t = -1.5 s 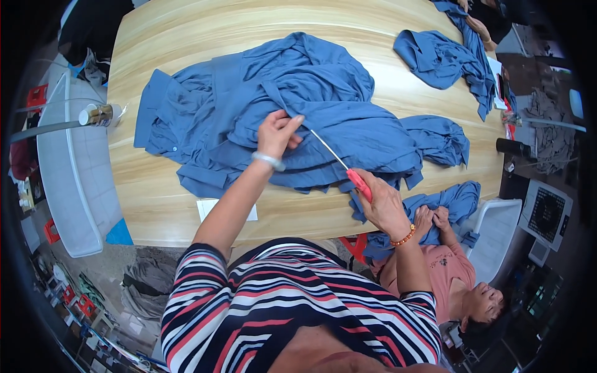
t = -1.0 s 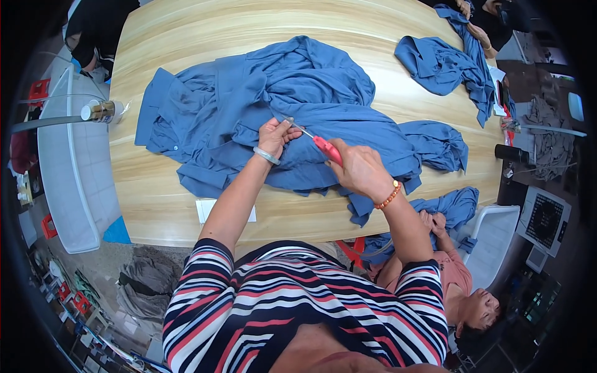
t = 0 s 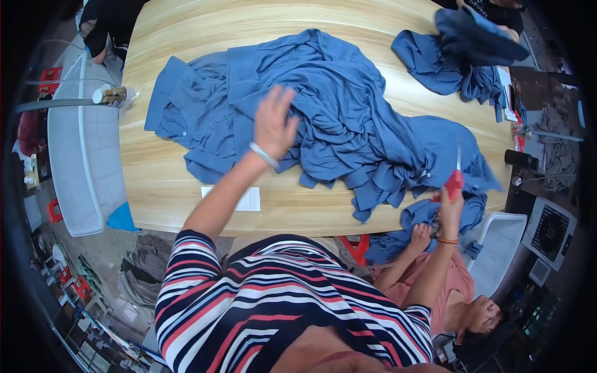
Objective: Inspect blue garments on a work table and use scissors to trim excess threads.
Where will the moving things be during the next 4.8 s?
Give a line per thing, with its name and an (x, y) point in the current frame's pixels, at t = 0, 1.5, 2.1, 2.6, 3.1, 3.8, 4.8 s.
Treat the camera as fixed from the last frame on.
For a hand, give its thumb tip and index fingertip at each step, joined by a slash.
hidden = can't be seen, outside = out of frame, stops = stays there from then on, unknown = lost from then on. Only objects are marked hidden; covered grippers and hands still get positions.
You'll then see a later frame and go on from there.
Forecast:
red air gun with metal nozzle: (454, 183) (314, 116) (340, 173) (326, 193) (351, 173) (386, 146) (288, 128)
blue shirt: (424, 154) (446, 148) (446, 148) (446, 148) hidden hidden hidden
blue shirt: (322, 117) (330, 93) (329, 107) (332, 112) (447, 168) (416, 150) (416, 150)
blue shirt: hidden hidden hidden hidden (267, 120) (253, 121) (269, 106)
left hand: (294, 118)/(291, 90) (283, 96)/(280, 97) (285, 132)/(283, 131) (274, 129)/(275, 128) (404, 282)/(408, 277) (170, 115)/(168, 106) (245, 104)/(249, 105)
right hand: (443, 186)/(445, 181) (318, 128)/(324, 113) (342, 185)/(340, 163) (331, 205)/(330, 188) (427, 234)/(428, 228) (379, 157)/(379, 135) (290, 140)/(295, 123)

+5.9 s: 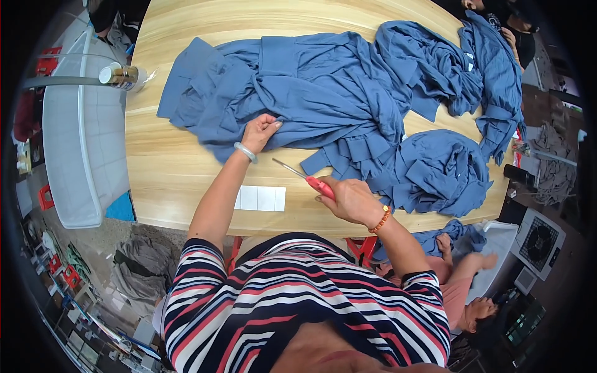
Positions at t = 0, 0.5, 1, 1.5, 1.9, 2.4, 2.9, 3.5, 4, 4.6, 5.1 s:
red air gun with metal nozzle: (319, 186) hidden hidden hidden hidden (455, 186) (378, 162) (343, 147) (343, 144) (349, 170) (317, 177)
blue shirt: (308, 112) (397, 186) (429, 175) (450, 177) (456, 187) (462, 185) (449, 178) stops
blue shirt: hidden (318, 89) (318, 89) (319, 93) (323, 93) (328, 98) (327, 90) (331, 90) (326, 90) (329, 91) (341, 95)
left hand: (279, 125)/(277, 124) (413, 288)/(416, 284) (288, 112)/(272, 100) (280, 105)/(278, 107) (285, 111)/(278, 103) (277, 106)/(274, 104) (292, 100)/(285, 105) (286, 104)/(285, 108) (290, 98)/(290, 99) (278, 139)/(275, 133) (284, 116)/(283, 113)
right hand: (324, 194)/(327, 180) (402, 265)/(401, 258) (388, 234)/(386, 229) (418, 239)/(418, 237) (491, 210)/(493, 200) (464, 189)/(459, 184) (373, 171)/(373, 160) (343, 161)/(345, 145) (343, 155)/(345, 138) (346, 180)/(345, 162) (323, 186)/(326, 172)

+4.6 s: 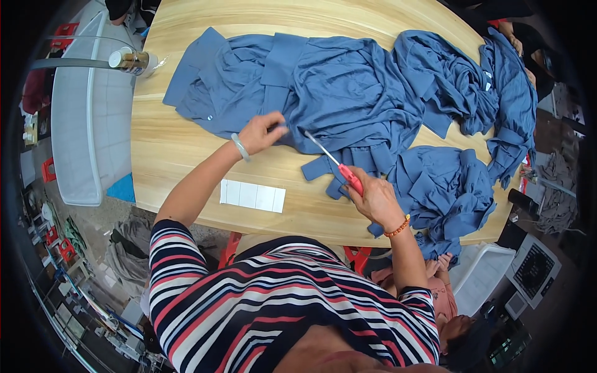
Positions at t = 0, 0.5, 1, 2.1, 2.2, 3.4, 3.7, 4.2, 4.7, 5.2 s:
red air gun with metal nozzle: (351, 178) (318, 182) (485, 210) (291, 157) (293, 158) (327, 187) (315, 177) (426, 180) (442, 183) (444, 179)
blue shirt: (340, 93) (353, 100) (442, 181) (447, 185) (447, 185) (447, 185) (447, 185) hidden hidden hidden
blue shirt: hidden hidden (294, 86) (304, 108) (304, 108) (309, 104) (346, 107) (441, 198) (446, 192) (446, 192)
bundle of blue shirts: (443, 79) (443, 79) (443, 79) (443, 79) (443, 79) (443, 79) (443, 79) (443, 79) (443, 79) (428, 74)
left hand: (283, 138)/(281, 132) (290, 116)/(289, 113) (388, 233)/(401, 219) (296, 158)/(297, 136) (295, 156)/(297, 134) (240, 129)/(252, 104) (300, 97)/(314, 89) (425, 195)/(453, 192) (435, 122)/(465, 94) (374, 74)/(392, 58)
right hand: (347, 189)/(348, 169) (323, 192)/(327, 178) (471, 206)/(465, 200) (303, 169)/(301, 148) (304, 169)/(302, 148) (326, 197)/(327, 178) (316, 188)/(320, 169) (415, 185)/(432, 168) (439, 182)/(440, 171) (440, 177)/(436, 174)

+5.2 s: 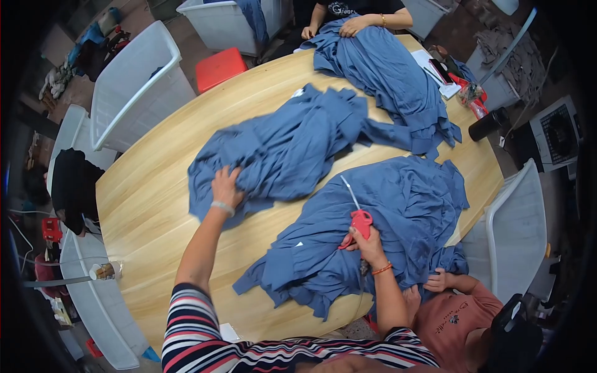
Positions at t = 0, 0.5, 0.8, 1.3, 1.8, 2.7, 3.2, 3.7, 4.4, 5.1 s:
red air gun with metal nozzle: (360, 224) (364, 209) (227, 259) (263, 238) (262, 280) (211, 319) (215, 309) (223, 330) (222, 319) (296, 305)
bundle of blue shirts: (275, 149) (219, 269) (217, 294) (202, 289) stops
blue shirt: hidden hidden hidden (209, 299) (209, 302) (212, 290) (189, 308) (213, 293) (208, 302) (232, 308)
left hand: (238, 194)/(238, 170) (199, 322)/(197, 309) (198, 324)/(197, 314) (191, 320)/(165, 302) (162, 275)/(164, 276) (177, 286)/(180, 285) (143, 285)/(142, 276) (194, 304)/(192, 303) (206, 330)/(208, 327) (215, 341)/(211, 340)
right hand: (351, 228)/(349, 227) (348, 217)/(352, 214) (229, 269)/(224, 249) (260, 248)/(263, 235) (266, 286)/(253, 272) (217, 326)/(205, 312) (218, 317)/(209, 304) (229, 337)/(218, 324) (229, 330)/(217, 315) (296, 310)/(284, 298)

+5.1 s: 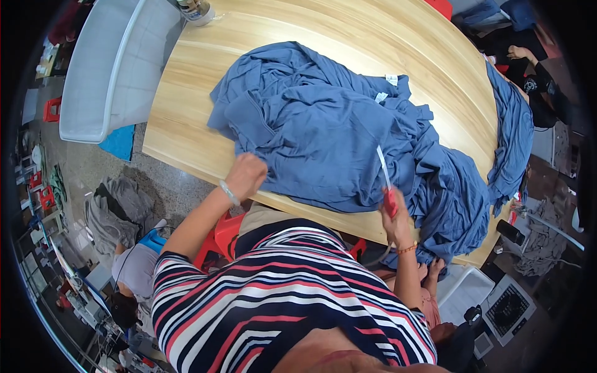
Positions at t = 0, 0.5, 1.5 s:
red air gun with metal nozzle: (389, 200) (391, 167) (384, 119)
blue shirt: (326, 154) (316, 164) (314, 184)
blue shirt: (285, 75) (285, 75) (274, 90)
left hand: (260, 171)/(261, 166) (248, 156)/(251, 153) (216, 55)/(217, 50)
right hand: (382, 204)/(385, 187) (383, 172)/(385, 155) (378, 126)/(378, 115)

